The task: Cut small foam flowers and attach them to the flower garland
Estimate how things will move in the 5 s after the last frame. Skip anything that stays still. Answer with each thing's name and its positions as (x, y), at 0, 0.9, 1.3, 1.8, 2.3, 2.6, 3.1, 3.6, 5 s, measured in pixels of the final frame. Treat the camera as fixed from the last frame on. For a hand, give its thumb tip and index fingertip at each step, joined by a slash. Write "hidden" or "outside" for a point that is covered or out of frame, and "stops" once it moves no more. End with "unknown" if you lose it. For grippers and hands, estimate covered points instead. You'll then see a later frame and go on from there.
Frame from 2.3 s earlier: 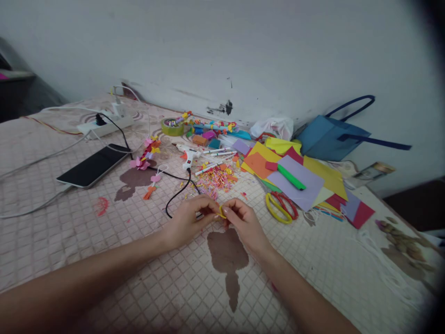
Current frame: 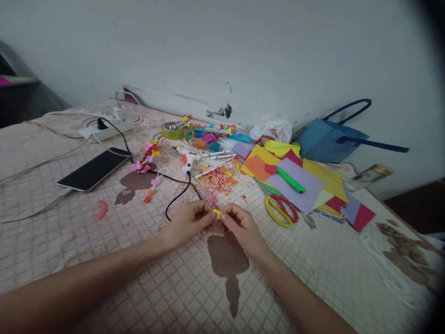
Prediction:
small yellow foam piece: (217, 213) (217, 214) (218, 217) (218, 215) (221, 214) (221, 218) (221, 214) (219, 215) (217, 223)
left hand: (219, 215)/(214, 222) (221, 215)/(214, 223) (219, 213)/(213, 221) (220, 214)/(215, 216) (212, 211)/(216, 208) (213, 221)/(221, 218) (218, 222)/(219, 225) (220, 215)/(215, 210) (220, 221)/(215, 209)
right hand: (220, 215)/(221, 221) (219, 215)/(221, 222) (220, 214)/(220, 222) (218, 218)/(223, 224) (225, 212)/(229, 210) (226, 213)/(228, 211) (223, 215)/(225, 212) (221, 216)/(222, 215) (221, 219)/(220, 223)

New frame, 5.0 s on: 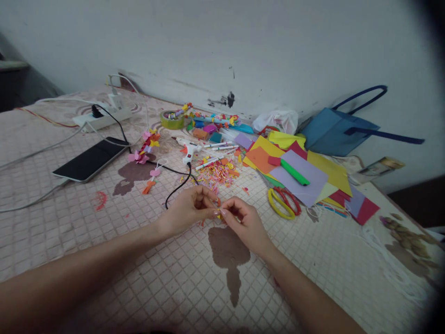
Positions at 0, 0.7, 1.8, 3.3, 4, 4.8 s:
small yellow foam piece: (218, 215) (220, 211) (219, 211) (220, 207) (221, 206) (228, 183)
left hand: (222, 214)/(216, 201) (222, 209)/(216, 214) (224, 215)/(216, 223) (219, 204)/(213, 211) (219, 205)/(215, 209) (226, 179)/(221, 185)
right hand: (223, 211)/(222, 215) (225, 208)/(224, 212) (222, 209)/(223, 215) (218, 210)/(221, 218) (218, 210)/(222, 217) (275, 200)/(285, 199)

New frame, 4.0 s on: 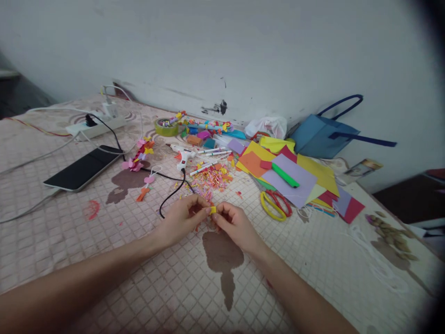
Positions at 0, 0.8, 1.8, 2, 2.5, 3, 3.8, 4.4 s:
small yellow foam piece: (213, 211) (220, 188) (226, 202) (225, 201) (210, 172) stops
yellow and red handled scissors: (274, 203) (272, 202) (245, 201) (248, 200) (236, 211) (228, 215) stops
left hand: (212, 209)/(209, 214) (218, 184)/(214, 190) (225, 202)/(220, 207) (226, 202)/(220, 206) (208, 172)/(204, 178) stops
right hand: (211, 215)/(215, 222) (267, 203)/(277, 201) (223, 205)/(230, 202) (226, 204)/(232, 202) (228, 209)/(223, 214) (217, 220)/(221, 223) stops

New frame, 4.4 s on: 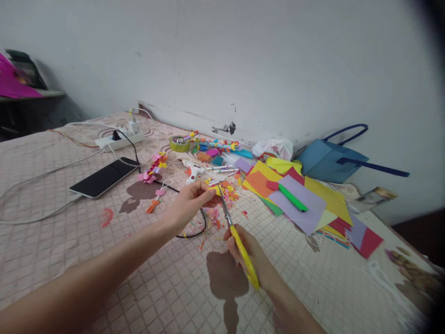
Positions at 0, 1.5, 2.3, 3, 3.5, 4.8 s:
small yellow foam piece: (217, 190) (228, 237) (232, 232) (233, 228) (232, 224) (233, 229)
yellow and red handled scissors: (235, 236) (246, 226) (253, 222) (254, 224) (261, 214) (278, 223)
left hand: (217, 191)/(213, 196) (232, 234)/(224, 237) (229, 233)/(227, 230) (236, 230)/(230, 230) (234, 227)/(227, 225) (236, 230)/(228, 224)
right hand: (223, 236)/(229, 244) (228, 230)/(236, 226) (235, 226)/(240, 224) (235, 227)/(239, 225) (247, 217)/(250, 215) (236, 226)/(236, 230)

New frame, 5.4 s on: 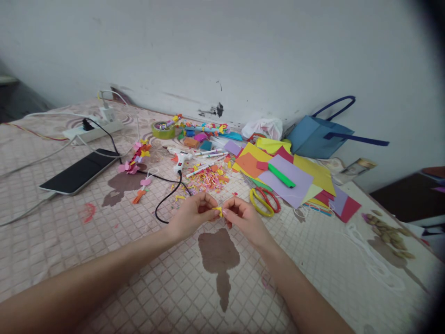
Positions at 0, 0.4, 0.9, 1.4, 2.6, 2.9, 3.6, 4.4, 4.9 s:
left hand: (223, 212)/(216, 209) (221, 210)/(216, 210) (222, 209)/(216, 205) (223, 210)/(216, 204) (219, 214)/(217, 204) (224, 213)/(219, 208) (222, 213)/(218, 218) (225, 217)/(220, 226) (223, 208)/(217, 215)

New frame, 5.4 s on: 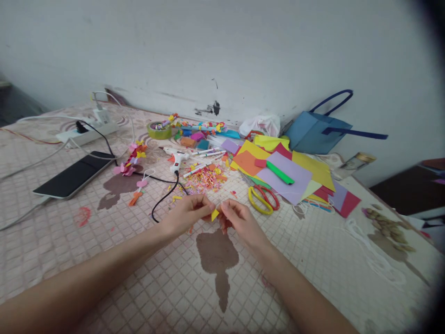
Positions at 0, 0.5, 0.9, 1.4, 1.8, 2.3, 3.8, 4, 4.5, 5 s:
small yellow foam piece: (215, 214) (217, 208) (214, 209) (208, 201) (208, 200) (212, 211) (197, 182) stops
yellow and red handled scissors: (262, 198) (262, 198) (262, 198) (257, 196) (258, 185) (231, 202) (221, 217) stops
left hand: (218, 207)/(212, 214) (220, 213)/(213, 219) (218, 207)/(211, 213) (213, 197)/(206, 204) (211, 196)/(205, 203) (217, 208)/(209, 214) (199, 180)/(195, 186) stops
right hand: (220, 205)/(220, 216) (220, 205)/(221, 215) (228, 201)/(229, 208) (254, 195)/(263, 194) (256, 187)/(261, 188) (215, 211)/(224, 207) (211, 221)/(219, 229) stops

